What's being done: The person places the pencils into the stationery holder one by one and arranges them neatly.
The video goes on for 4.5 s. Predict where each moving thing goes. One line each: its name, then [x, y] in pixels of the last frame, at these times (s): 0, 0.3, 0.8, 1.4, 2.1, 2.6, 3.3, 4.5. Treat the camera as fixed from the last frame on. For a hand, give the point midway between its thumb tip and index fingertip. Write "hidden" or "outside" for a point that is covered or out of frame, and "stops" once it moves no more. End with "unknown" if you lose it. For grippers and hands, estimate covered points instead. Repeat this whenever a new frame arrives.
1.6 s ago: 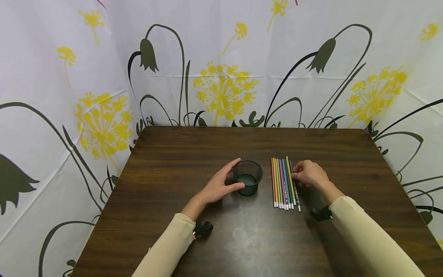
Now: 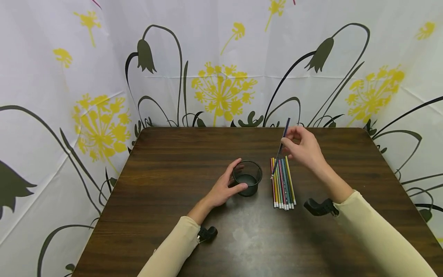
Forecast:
dark blue striped pencil: [280, 148] [264, 152] [254, 165] [250, 168] [249, 164] stops
right hand: [274, 139] [258, 144] [245, 162] [241, 164] [241, 157] [241, 156] [253, 147] [282, 170]

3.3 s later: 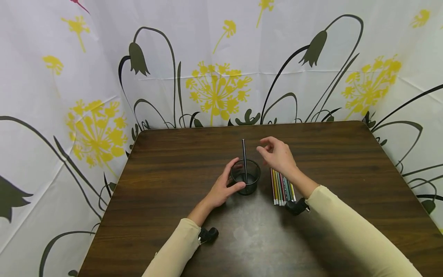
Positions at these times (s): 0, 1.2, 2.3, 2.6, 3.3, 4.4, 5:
yellow pencil: [291, 179] [292, 178] [293, 161] [277, 142] [253, 158] [249, 161] [248, 160]
right hand: [250, 146] [280, 167] [281, 149] [269, 132] [244, 152] [240, 157] [238, 156]

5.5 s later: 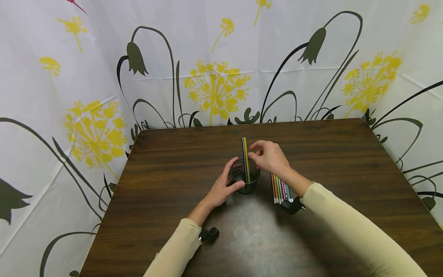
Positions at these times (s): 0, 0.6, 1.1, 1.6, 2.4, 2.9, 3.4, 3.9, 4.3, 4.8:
black striped pencil: [288, 178] [288, 178] [288, 178] [294, 182] [297, 180] [283, 156] [261, 150] [250, 161] [248, 166] [247, 166]
right hand: [241, 152] [273, 157] [276, 167] [281, 170] [284, 167] [273, 145] [256, 142] [241, 159] [238, 165] [238, 165]

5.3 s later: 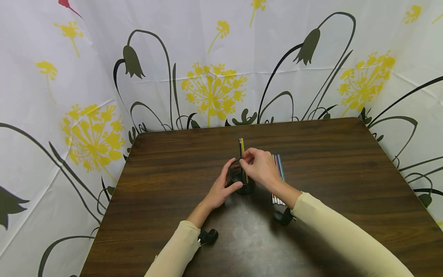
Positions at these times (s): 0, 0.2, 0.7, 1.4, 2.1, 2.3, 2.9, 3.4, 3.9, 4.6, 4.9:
teal pencil: [283, 178] [283, 178] [283, 178] [283, 178] [283, 178] [283, 178] [283, 178] [285, 180] [288, 181] [281, 163] [265, 150]
right hand: [233, 159] [232, 158] [231, 157] [231, 157] [232, 158] [245, 151] [272, 166] [274, 169] [277, 170] [270, 150] [258, 138]

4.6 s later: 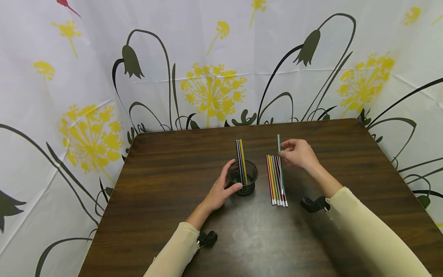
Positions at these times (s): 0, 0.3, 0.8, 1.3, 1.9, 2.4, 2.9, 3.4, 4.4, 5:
teal pencil: [281, 164] [266, 151] [254, 158] [250, 165] [249, 164] [247, 161] stops
right hand: [270, 150] [258, 139] [244, 153] [240, 164] [239, 161] [237, 158] [236, 156] [235, 155] [258, 152] [271, 168]

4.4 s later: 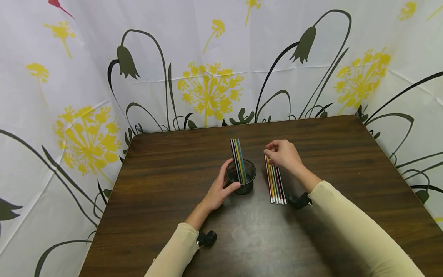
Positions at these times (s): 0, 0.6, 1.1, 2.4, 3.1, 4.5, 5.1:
dark purple striped pencil: [281, 178] [281, 178] [284, 182] [259, 148] [241, 163] [237, 162] [236, 162]
right hand: [255, 151] [269, 166] [272, 169] [251, 137] [232, 158] [225, 157] [225, 156]

